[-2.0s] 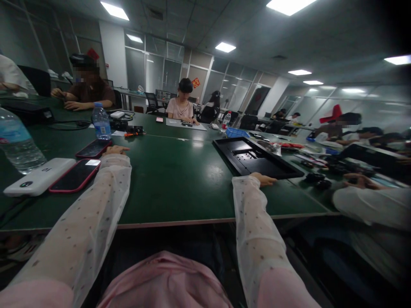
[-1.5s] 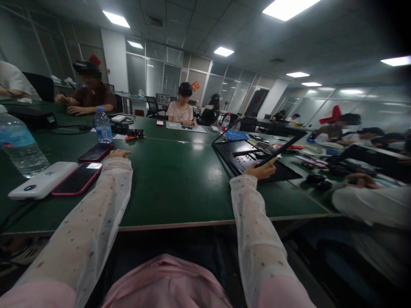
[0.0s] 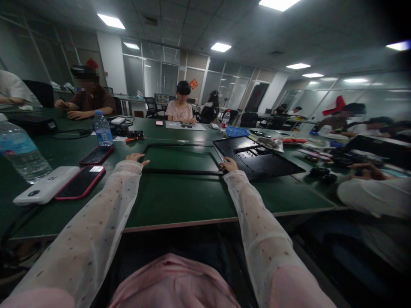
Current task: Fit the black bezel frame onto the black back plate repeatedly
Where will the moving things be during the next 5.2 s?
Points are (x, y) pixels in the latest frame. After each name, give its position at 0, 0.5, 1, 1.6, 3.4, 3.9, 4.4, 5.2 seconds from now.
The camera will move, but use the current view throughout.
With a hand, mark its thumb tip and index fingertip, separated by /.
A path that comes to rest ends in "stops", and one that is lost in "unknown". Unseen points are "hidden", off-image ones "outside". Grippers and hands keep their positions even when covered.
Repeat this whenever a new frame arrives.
black bezel frame: (182, 157) (182, 156) (183, 153) (180, 142) (181, 127) (179, 122) (183, 138) (191, 148)
black back plate: (254, 157) (254, 157) (254, 157) (254, 157) (253, 156) (219, 154) (190, 153) (190, 153)
right hand: (219, 164)/(222, 158) (220, 162)/(221, 156) (222, 156)/(224, 153) (239, 159)/(245, 150) (248, 160)/(267, 151) unknown

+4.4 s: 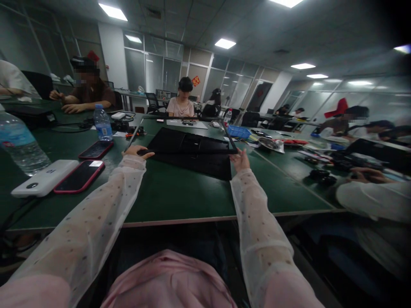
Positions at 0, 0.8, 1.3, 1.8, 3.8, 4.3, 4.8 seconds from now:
black bezel frame: (184, 135) (192, 145) (187, 149) (187, 150) hidden (183, 148) (181, 149)
black back plate: (191, 150) (191, 150) (191, 150) (187, 152) hidden (183, 149) (181, 151)
right hand: (236, 148)/(232, 148) (228, 159)/(232, 152) (225, 161)/(227, 153) (226, 162)/(228, 155) (248, 156)/(254, 150) (222, 161)/(222, 155) (216, 161)/(220, 155)

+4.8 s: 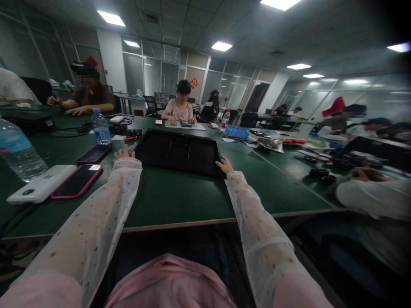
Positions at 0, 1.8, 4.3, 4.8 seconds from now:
black bezel frame: (179, 151) (258, 146) (181, 154) (183, 154)
black back plate: (179, 153) (256, 158) stops
left hand: (133, 154)/(129, 151) (133, 153)/(131, 149) (150, 155)/(151, 160) (153, 160)/(152, 158)
right hand: (215, 162)/(219, 157) (262, 165)/(283, 161) (217, 160)/(217, 157) (222, 155)/(222, 154)

